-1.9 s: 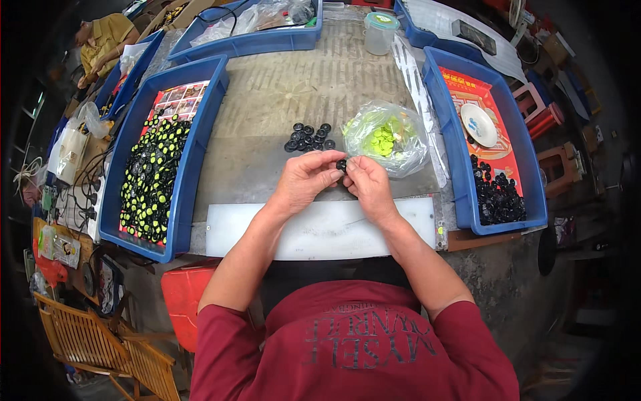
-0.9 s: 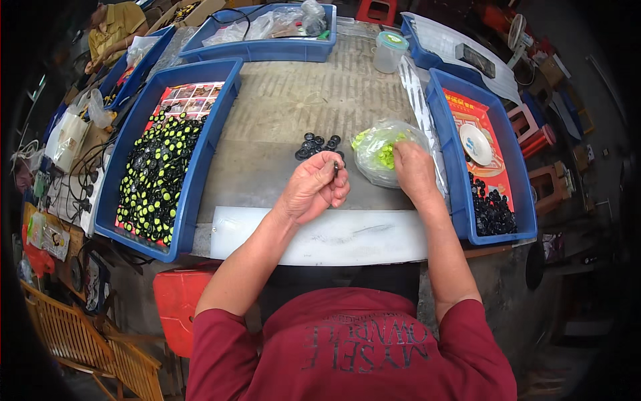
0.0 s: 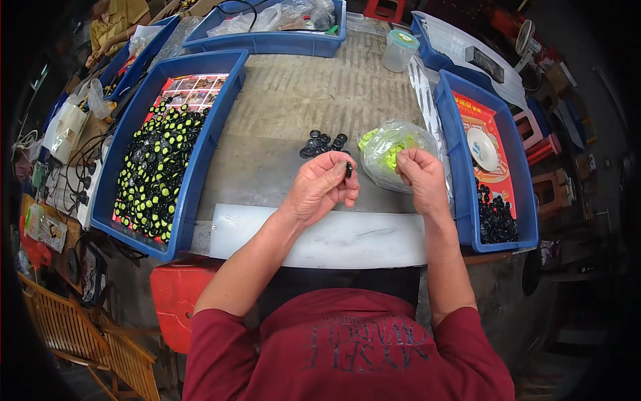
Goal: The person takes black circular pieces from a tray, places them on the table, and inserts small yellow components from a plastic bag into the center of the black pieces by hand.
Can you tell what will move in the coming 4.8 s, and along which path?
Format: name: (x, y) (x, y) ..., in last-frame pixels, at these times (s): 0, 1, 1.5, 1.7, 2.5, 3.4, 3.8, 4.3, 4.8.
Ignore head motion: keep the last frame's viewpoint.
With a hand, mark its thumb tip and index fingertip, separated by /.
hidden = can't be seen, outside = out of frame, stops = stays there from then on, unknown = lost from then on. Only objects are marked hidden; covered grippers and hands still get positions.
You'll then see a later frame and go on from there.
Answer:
black round plastic piece: (349, 169) (361, 173) (362, 174) (364, 174) (363, 176) (363, 177) (363, 178) (361, 181) (362, 176)
left hand: (342, 165)/(352, 165) (363, 180)/(366, 169) (362, 181)/(366, 169) (365, 182)/(368, 167) (364, 184)/(367, 168) (362, 187)/(366, 170) (362, 188)/(365, 171) (361, 189)/(365, 174) (362, 182)/(368, 169)
right hand: (401, 155)/(396, 161) (374, 172)/(371, 178) (372, 175)/(372, 177) (375, 175)/(374, 177) (373, 177)/(373, 178) (371, 180)/(373, 181) (369, 180)/(372, 183) (367, 181)/(373, 184) (373, 175)/(367, 180)

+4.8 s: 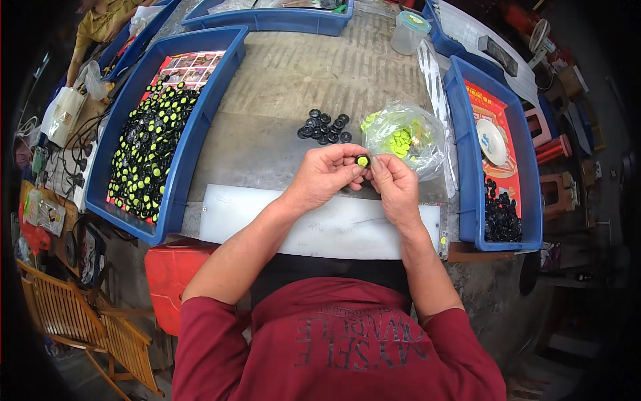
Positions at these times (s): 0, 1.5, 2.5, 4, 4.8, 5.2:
left hand: (362, 167)/(369, 153) (354, 164)/(364, 158) (353, 168)/(360, 161) stops
right hand: (374, 160)/(367, 164) (369, 163)/(363, 170) (361, 169)/(362, 171) (362, 166)/(361, 169) (360, 171)/(362, 169) (360, 172)/(364, 170)

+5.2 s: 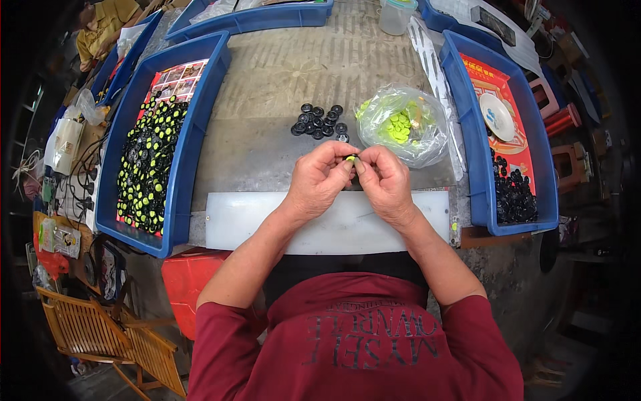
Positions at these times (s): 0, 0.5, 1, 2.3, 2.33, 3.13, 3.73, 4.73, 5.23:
left hand: (349, 163)/(356, 153) (349, 162)/(356, 149) (349, 163)/(357, 151) (348, 165)/(356, 153) (348, 165)/(356, 152) (346, 160)/(355, 144) (252, 121)/(255, 116) (297, 134)/(296, 116) (300, 133)/(297, 120)
right hand: (359, 164)/(363, 161) (358, 161)/(361, 162) (359, 164)/(362, 161) (356, 163)/(361, 163) (356, 164)/(360, 164) (363, 153)/(359, 157) (364, 150)/(366, 154) (355, 160)/(358, 160) (354, 162)/(357, 162)

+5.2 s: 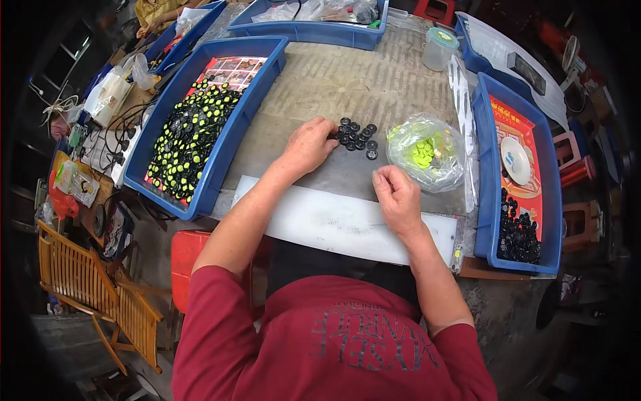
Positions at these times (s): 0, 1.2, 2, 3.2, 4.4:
black round plastic piece: (333, 135) (369, 160) (377, 165) (381, 161) (383, 162)
left hand: (335, 143)/(334, 131) (370, 163)/(372, 155) (378, 169)/(386, 158) stops
right hand: (378, 176)/(381, 177) (391, 166)/(389, 166) (427, 160)/(429, 161) (391, 162)/(389, 162) (396, 165)/(393, 167)

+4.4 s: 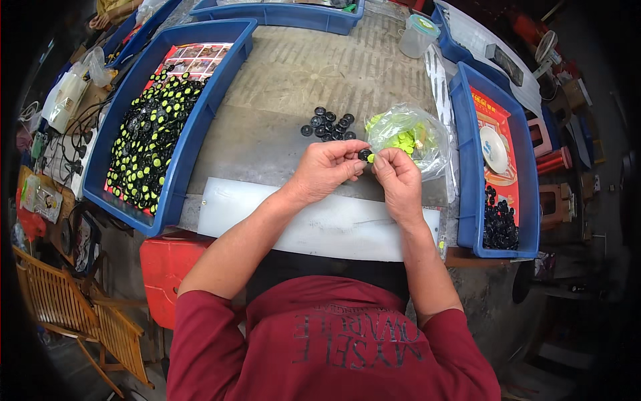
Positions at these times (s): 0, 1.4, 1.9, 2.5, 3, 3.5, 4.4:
right hand: (379, 158)/(375, 160) (373, 163)/(372, 166) (373, 165)/(374, 167) (369, 162)/(374, 166) (372, 160)/(365, 164) (368, 164)/(366, 164) (366, 162)/(363, 166)

